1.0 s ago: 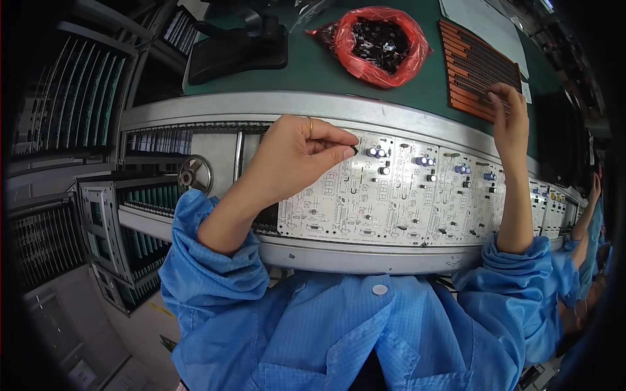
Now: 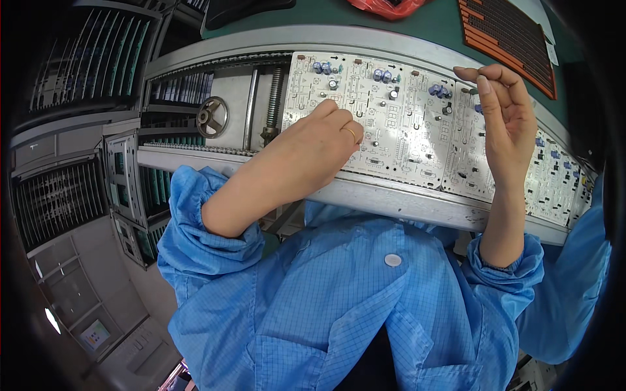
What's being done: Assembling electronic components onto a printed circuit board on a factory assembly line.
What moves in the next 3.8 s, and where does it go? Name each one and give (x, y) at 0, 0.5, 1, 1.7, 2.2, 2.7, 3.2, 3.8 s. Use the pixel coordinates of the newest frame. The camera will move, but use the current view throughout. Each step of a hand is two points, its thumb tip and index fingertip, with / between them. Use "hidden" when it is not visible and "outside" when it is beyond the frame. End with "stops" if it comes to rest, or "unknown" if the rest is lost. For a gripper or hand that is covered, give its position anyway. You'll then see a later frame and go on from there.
small thin leaded component: (455, 71) (451, 76) (436, 91) (410, 101) (361, 77) (350, 80) stops
small black electronic component: hidden hidden hidden hidden hidden (306, 23) (301, 31) (295, 42)
left hand: (346, 151)/(353, 142) (348, 153)/(355, 141) outside outside (306, 3)/(302, 2) (295, 25)/(299, 21) unknown
right hand: (484, 84)/(479, 70) (477, 85)/(474, 69) (460, 91)/(456, 79) (428, 102)/(429, 89) (372, 77)/(372, 67) (362, 84)/(359, 74) stops

